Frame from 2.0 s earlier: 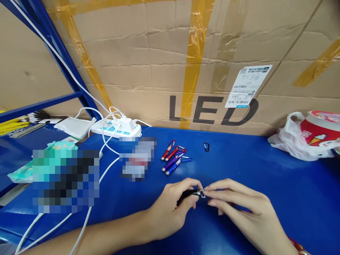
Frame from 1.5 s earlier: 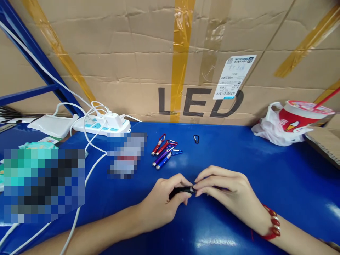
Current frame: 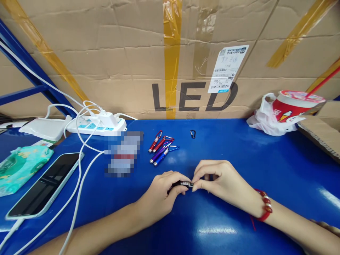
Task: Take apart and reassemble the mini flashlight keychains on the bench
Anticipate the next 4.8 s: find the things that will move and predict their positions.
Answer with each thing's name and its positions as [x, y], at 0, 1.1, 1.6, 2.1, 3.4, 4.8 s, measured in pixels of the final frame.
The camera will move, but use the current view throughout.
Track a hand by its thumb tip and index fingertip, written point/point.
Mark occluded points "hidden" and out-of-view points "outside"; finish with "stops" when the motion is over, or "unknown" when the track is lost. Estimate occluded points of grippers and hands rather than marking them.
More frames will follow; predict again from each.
left hand: [184, 185]/[193, 189] [186, 185]/[191, 189] [185, 188]/[189, 195] [186, 183]/[191, 193] [186, 182]/[190, 185] [185, 180]/[189, 178]
right hand: [189, 186]/[192, 188] [197, 182]/[193, 186] [186, 190]/[194, 193] [189, 186]/[192, 187] [203, 178]/[192, 179] [187, 178]/[190, 180]

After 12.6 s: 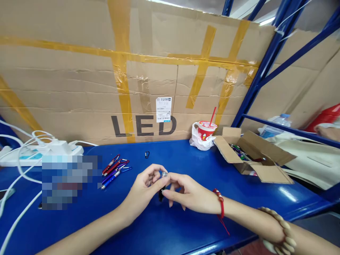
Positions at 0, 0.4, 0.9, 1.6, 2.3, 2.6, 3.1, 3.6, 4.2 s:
black mini flashlight: [162, 187] [229, 145] hidden hidden hidden hidden hidden hidden hidden
green mini flashlight: [175, 180] [175, 180] [174, 181] [126, 168] [133, 194] [135, 194] [133, 197] [133, 195] [127, 190]
green carabiner clip: [187, 169] [169, 192] stops
silver button battery: hidden hidden hidden hidden [149, 188] [150, 188] [144, 198] hidden hidden
left hand: [167, 175]/[165, 175] [176, 174]/[173, 158] [178, 182]/[177, 178] [127, 171]/[130, 169] [132, 199]/[135, 197] [133, 198]/[136, 197] [133, 199]/[135, 198] [132, 195]/[136, 194] [128, 191]/[129, 188]
right hand: [161, 192]/[158, 188] [226, 151]/[227, 151] unknown

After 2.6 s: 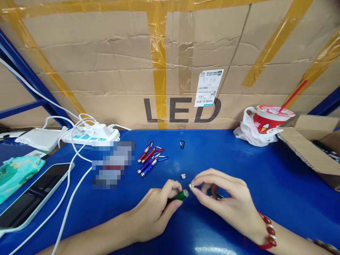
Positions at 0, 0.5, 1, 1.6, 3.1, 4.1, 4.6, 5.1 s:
green mini flashlight: [180, 196] [179, 200] [177, 195] [170, 188] [174, 192] [171, 181] [173, 185] [176, 188]
silver button battery: [191, 186] [186, 197] hidden hidden hidden hidden hidden hidden
silver button battery: [176, 182] [176, 182] hidden hidden [183, 187] hidden hidden hidden
silver button battery: [172, 181] [172, 181] hidden hidden hidden hidden [183, 187] [188, 176]
left hand: [178, 200]/[183, 200] [179, 202]/[183, 201] [176, 195]/[181, 195] [170, 189]/[173, 186] [178, 194]/[179, 188] [172, 183]/[174, 186] [175, 185]/[179, 185] [179, 190]/[180, 188]
right hand: [192, 191]/[190, 190] [190, 202]/[185, 200] [189, 199]/[183, 196] [182, 192]/[175, 187] [191, 191]/[183, 187] [182, 187]/[175, 185] [185, 188]/[181, 187] [190, 182]/[188, 180]

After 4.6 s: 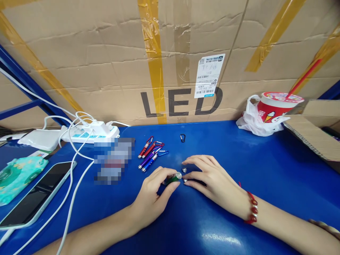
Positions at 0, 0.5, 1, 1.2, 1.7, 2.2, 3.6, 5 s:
green mini flashlight: [174, 178] [176, 182] [175, 181] [174, 179] [180, 181] [181, 187] [182, 183] [183, 191]
silver flashlight end cap: [184, 169] [184, 169] [184, 169] [184, 169] [189, 178] [190, 185] [187, 180] [191, 191]
silver button battery: [185, 180] [190, 170] [186, 176] hidden hidden hidden hidden hidden
left hand: [176, 179]/[180, 179] [180, 183]/[181, 181] [178, 184]/[180, 181] [176, 180]/[181, 179] [176, 182]/[185, 183] [180, 189]/[186, 187] [179, 187]/[191, 181] [182, 192]/[191, 193]
right hand: [186, 182]/[183, 180] [191, 175]/[189, 174] [191, 178]/[184, 176] [188, 174]/[181, 168] [190, 175]/[190, 179] [187, 189]/[192, 189] [185, 184]/[189, 181] [197, 188]/[192, 195]

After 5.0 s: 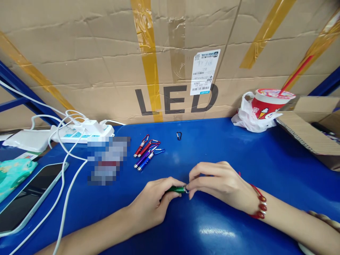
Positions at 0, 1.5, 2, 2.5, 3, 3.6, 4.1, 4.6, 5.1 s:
green mini flashlight: [178, 189] [180, 187] [176, 182] [176, 189] [176, 184] [176, 190] [177, 187] [167, 170] [175, 171]
silver flashlight end cap: [187, 189] [185, 186] [183, 182] [185, 189] [184, 184] [186, 189] [179, 177] [173, 168] [179, 167]
green carabiner clip: [209, 180] [209, 180] [209, 180] [209, 180] [209, 180] [209, 180] [209, 180] [209, 180] [228, 167]
left hand: [178, 190]/[187, 191] [175, 187]/[184, 189] [176, 182]/[186, 183] [179, 190]/[180, 195] [178, 185]/[188, 183] [180, 193]/[177, 197] [180, 187]/[188, 184] [171, 170]/[175, 170] [189, 172]/[184, 173]
right hand: [192, 186]/[188, 192] [180, 189]/[189, 194] [182, 186]/[185, 181] [182, 187]/[187, 190] [181, 188]/[187, 189] [185, 190]/[189, 194] [181, 188]/[188, 192] [200, 183]/[198, 175] [227, 185]/[216, 164]

